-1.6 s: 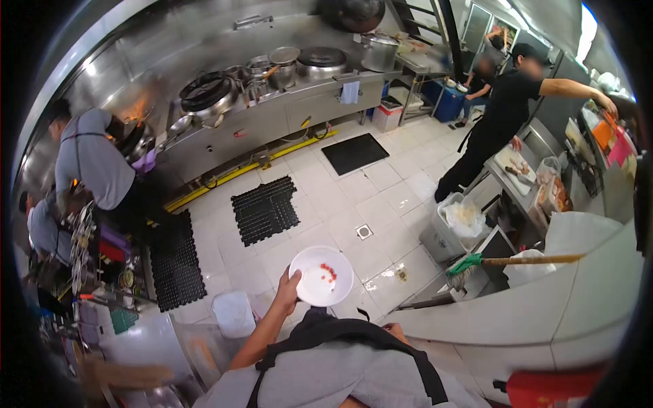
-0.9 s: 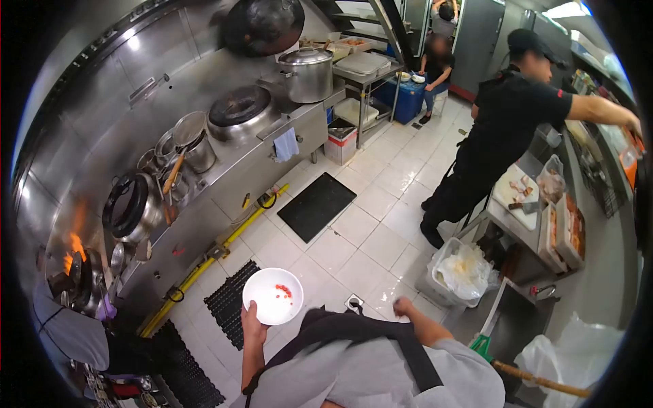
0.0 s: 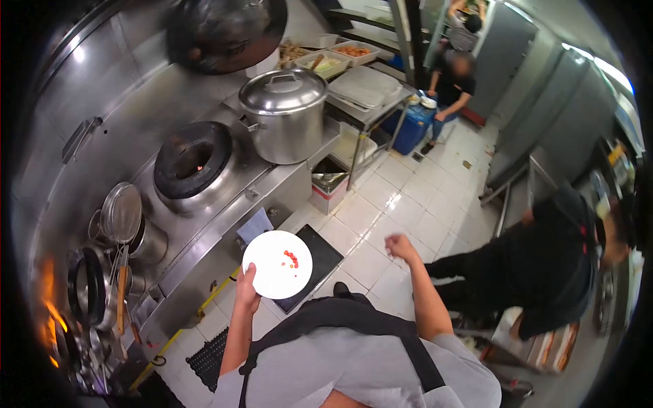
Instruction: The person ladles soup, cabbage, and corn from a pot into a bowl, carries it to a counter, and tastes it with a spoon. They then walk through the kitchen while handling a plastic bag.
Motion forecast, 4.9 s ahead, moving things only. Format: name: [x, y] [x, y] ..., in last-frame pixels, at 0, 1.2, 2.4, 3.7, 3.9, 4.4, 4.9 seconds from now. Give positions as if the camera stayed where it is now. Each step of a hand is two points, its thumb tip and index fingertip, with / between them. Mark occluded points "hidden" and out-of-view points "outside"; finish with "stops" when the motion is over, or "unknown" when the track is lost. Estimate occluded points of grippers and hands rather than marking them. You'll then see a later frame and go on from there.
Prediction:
white bowl: [278, 264] [222, 179] [239, 163] [237, 177] [237, 180] [241, 178] [242, 177]
steel stockpot lid: [283, 91] [370, 67] [356, 80] stops
steel ladle with wooden handle: [314, 64] [314, 64] [305, 65] [291, 83] [294, 85] [291, 89] [294, 93]
left hand: [252, 264]/[257, 257] [212, 181]/[213, 188] [233, 163]/[231, 174] [225, 179]/[225, 188] [226, 183]/[225, 191] [229, 180]/[228, 189] [229, 179]/[230, 188]
right hand: [387, 243]/[385, 245] [376, 57]/[376, 55] [312, 59]/[314, 64] [334, 72]/[323, 71] [336, 71]/[325, 71] [331, 72]/[319, 75] [335, 72]/[319, 76]

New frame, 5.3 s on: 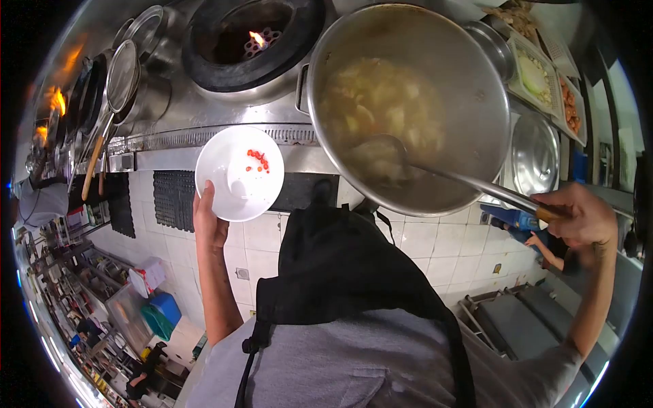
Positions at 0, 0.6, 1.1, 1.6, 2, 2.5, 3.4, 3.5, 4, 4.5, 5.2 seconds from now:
white bowl: [240, 173] [248, 118] [349, 100] [380, 110] [322, 121] [233, 156] [245, 156] [244, 156] [241, 164] [246, 153] [244, 157]
steel ladle with wooden handle: [454, 177] [490, 174] [568, 145] [520, 160] [531, 129] [473, 145] [439, 157] [443, 144] [482, 169] [442, 154] [456, 153]
left hand: [209, 182]/[215, 174] [186, 127]/[210, 114] [281, 68]/[301, 63] [304, 70]/[330, 66] [238, 104]/[274, 95] [172, 168]/[197, 149] [185, 165]/[210, 149] [186, 165]/[210, 149] [185, 173]/[208, 157] [189, 163]/[211, 147] [187, 166]/[211, 151]
right hand: [554, 233]/[536, 202] [567, 272]/[560, 239] [618, 311]/[623, 270] [579, 319]/[599, 284] [565, 282]/[579, 245] [504, 194]/[497, 163] [510, 223]/[499, 189] [520, 217]/[507, 180] [544, 207]/[526, 180] [485, 204]/[478, 176] [509, 219]/[499, 179]

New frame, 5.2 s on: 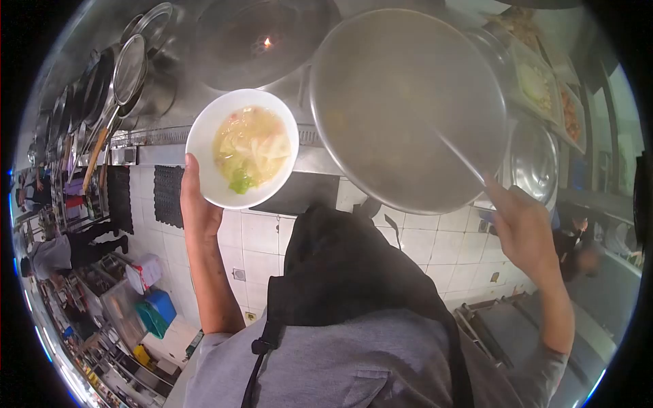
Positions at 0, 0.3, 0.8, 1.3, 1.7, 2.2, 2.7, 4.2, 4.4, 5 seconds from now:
white bowl: [243, 149] [243, 148] [244, 146] [252, 129] [276, 112] [294, 113] [243, 129] hidden [239, 140] [240, 141]
steel ladle with wooden handle: [451, 149] [442, 158] [424, 173] [456, 177] [509, 141] [503, 103] [471, 140] [451, 152] [456, 147] [456, 144]
left hand: [188, 154]/[211, 142] [189, 153]/[212, 141] [190, 150]/[214, 138] [187, 135]/[215, 121] [200, 109]/[235, 96] [216, 103]/[253, 94] [176, 137]/[204, 122] unknown
right hand: [505, 216]/[494, 175] [496, 219]/[486, 177] [499, 246]/[487, 213] [535, 289]/[534, 250] [578, 330]/[581, 279] [551, 311]/[568, 269] [524, 209]/[511, 171] [515, 224]/[504, 186] [522, 229]/[513, 191] [526, 230]/[519, 190]

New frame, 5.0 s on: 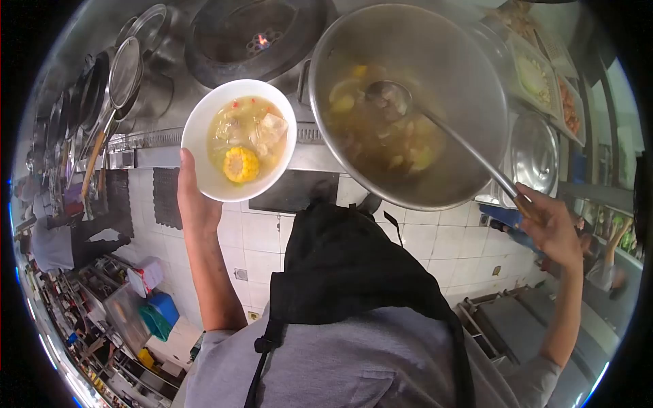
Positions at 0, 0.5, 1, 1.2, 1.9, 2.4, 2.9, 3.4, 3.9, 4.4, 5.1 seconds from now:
white bowl: [239, 141] [244, 141] [240, 143] [238, 144] [245, 136] [240, 145] [240, 145] [241, 145] [237, 143] [239, 136] [272, 105]
steel ladle with wooden handle: [457, 140] [468, 157] [438, 165] [440, 166] [459, 143] [458, 146] [465, 138] [462, 165] [459, 167] [454, 163] [510, 122]
right hand: [529, 224]/[522, 185] [531, 208]/[513, 176] [499, 205]/[483, 179] [510, 215]/[492, 187] [525, 227]/[517, 191] [528, 226]/[526, 192] [542, 232]/[535, 188] [525, 213]/[508, 183] [544, 215]/[526, 193] [515, 248]/[510, 214] [566, 305]/[568, 252]

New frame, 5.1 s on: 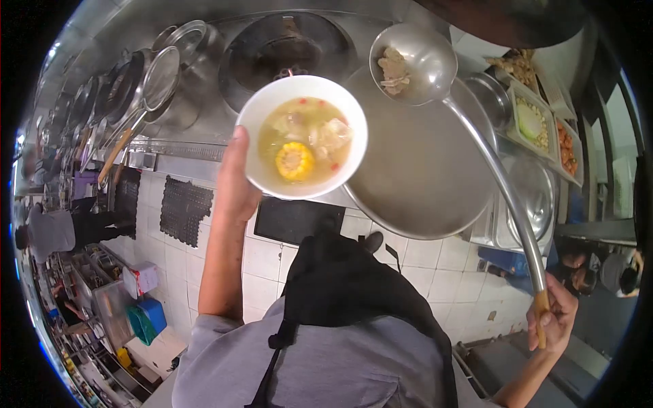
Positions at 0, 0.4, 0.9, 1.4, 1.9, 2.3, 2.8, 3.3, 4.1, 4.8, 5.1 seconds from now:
white bowl: [301, 137] [325, 133] [290, 151] [245, 174] [259, 165] [268, 160] [269, 163] [262, 170] [269, 157] [289, 132] [313, 125]
steel ladle with wooden handle: [492, 161] [453, 170] [467, 172] [449, 197] [418, 198] [435, 182] [422, 188] [436, 207] [449, 189] [493, 146] [474, 137]
left hand: [238, 127]/[267, 120] [265, 117]/[295, 112] [227, 143]/[254, 134] [199, 177]/[218, 168] [212, 164]/[231, 156] [220, 158]/[237, 151] [221, 161]/[239, 154] [216, 169]/[233, 162] [223, 155]/[241, 149] [228, 127]/[256, 119] [253, 110]/[280, 104]
right hand: [546, 316]/[547, 271] [515, 320]/[531, 281] [505, 248]/[504, 218] [476, 233]/[474, 212] [473, 246]/[461, 226] [492, 250]/[488, 218] [486, 255]/[475, 218] [506, 244]/[490, 225] [513, 261]/[505, 231] [574, 293]/[570, 251] [564, 308]/[562, 257]

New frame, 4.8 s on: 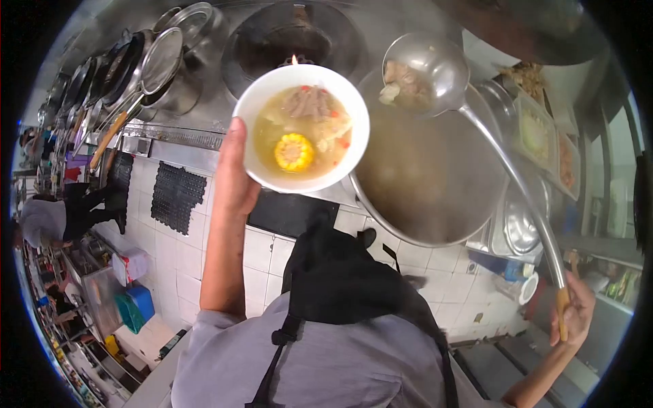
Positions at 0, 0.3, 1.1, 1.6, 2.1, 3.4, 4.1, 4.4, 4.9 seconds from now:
white bowl: [301, 129] [330, 124] [303, 129] [256, 145] [268, 145] [270, 143] [272, 147] [274, 151] [287, 143]
steel ladle with wooden handle: [505, 161] [490, 152] [476, 174] [462, 191] [419, 200] [460, 179] [453, 185] [439, 193] [449, 197]
left hand: [236, 119]/[265, 111] [266, 103]/[294, 98] [239, 116]/[266, 109] [202, 147]/[225, 135] [213, 144]/[234, 134] [216, 141]/[238, 131] [217, 145]/[239, 136] [218, 148]/[242, 140] [230, 137]/[252, 130]
right hand: [568, 310]/[567, 269] [559, 323]/[560, 276] [514, 266]/[520, 236] [488, 241]/[488, 220] [457, 241]/[446, 229] [504, 267]/[507, 235] [490, 251]/[491, 222] [487, 254]/[483, 233] [501, 288]/[496, 263]

